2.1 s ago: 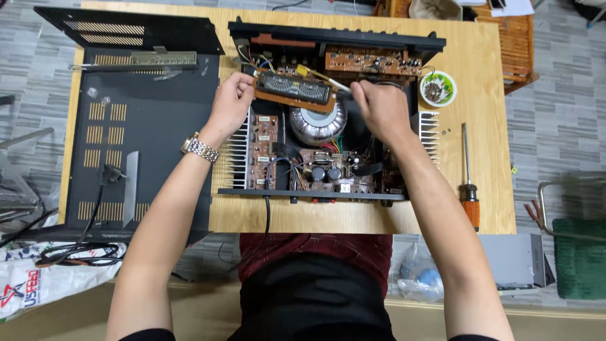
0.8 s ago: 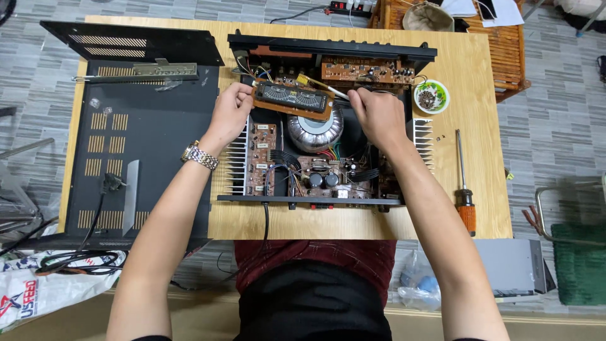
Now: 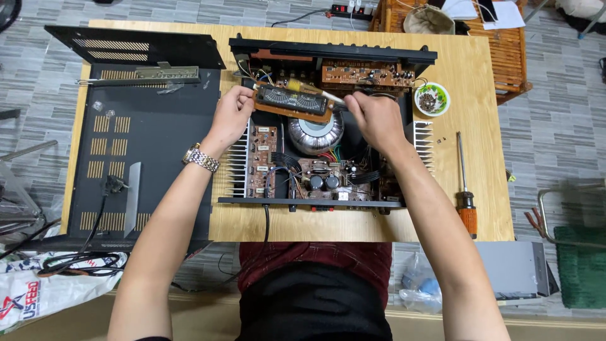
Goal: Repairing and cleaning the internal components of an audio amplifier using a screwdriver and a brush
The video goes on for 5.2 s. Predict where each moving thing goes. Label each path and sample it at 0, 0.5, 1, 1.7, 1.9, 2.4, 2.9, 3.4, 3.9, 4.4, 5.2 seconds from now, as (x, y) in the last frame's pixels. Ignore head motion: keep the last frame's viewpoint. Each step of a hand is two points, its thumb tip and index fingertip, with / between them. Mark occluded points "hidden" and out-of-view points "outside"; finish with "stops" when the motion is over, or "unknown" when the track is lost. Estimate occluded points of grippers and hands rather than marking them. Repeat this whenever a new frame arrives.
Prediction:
yellow-headed brush with white handle: (323, 94) (328, 91) (324, 92) (324, 92) (329, 89) (326, 88) (326, 89) (324, 92) (326, 79) (349, 55) (332, 71)
right hand: (349, 94)/(361, 116) (350, 95)/(364, 114) (349, 96)/(361, 113) (346, 98)/(364, 113) (351, 94)/(361, 110) (348, 95)/(361, 111) (348, 95)/(362, 109) (345, 99)/(360, 113) (350, 94)/(360, 105) (355, 94)/(361, 94) (352, 95)/(357, 104)

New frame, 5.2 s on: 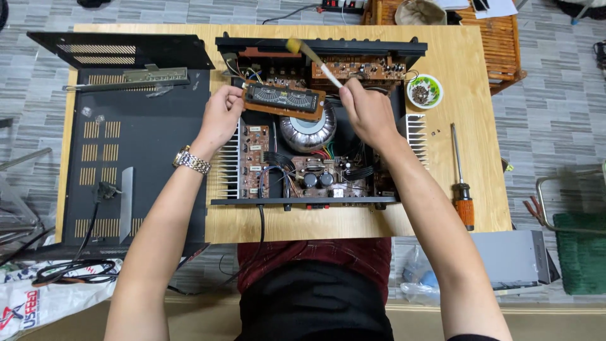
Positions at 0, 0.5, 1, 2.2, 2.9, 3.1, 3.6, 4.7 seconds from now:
yellow-headed brush with white handle: (322, 66) (319, 89) (328, 86) (334, 87) (349, 85) (342, 89) (300, 77) (300, 72)
right hand: (343, 90)/(348, 98) (344, 90)/(357, 110) (355, 85)/(365, 106) (365, 81)/(376, 106) (387, 80)/(384, 99) (382, 82)/(382, 102) (335, 68)/(343, 95) (333, 66)/(340, 93)

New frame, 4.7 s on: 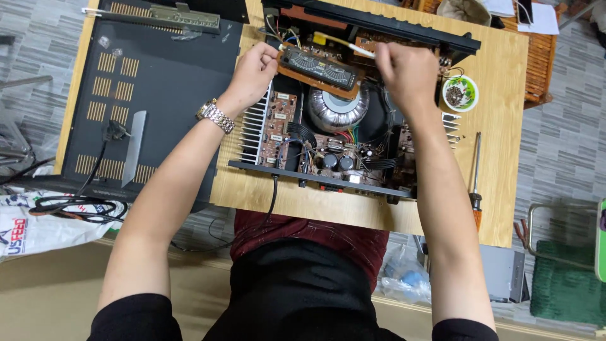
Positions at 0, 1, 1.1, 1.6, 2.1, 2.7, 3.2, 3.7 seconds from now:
yellow-headed brush with white handle: (348, 45) (347, 57) (356, 52) (318, 51) (301, 46) (309, 45) (309, 48) (307, 52)
right hand: (385, 46)/(386, 78) (385, 52)/(390, 82) (396, 46)/(410, 76) (350, 58)/(356, 75) (326, 47)/(345, 62) (330, 47)/(350, 65) (333, 51)/(352, 67) (331, 53)/(348, 68)

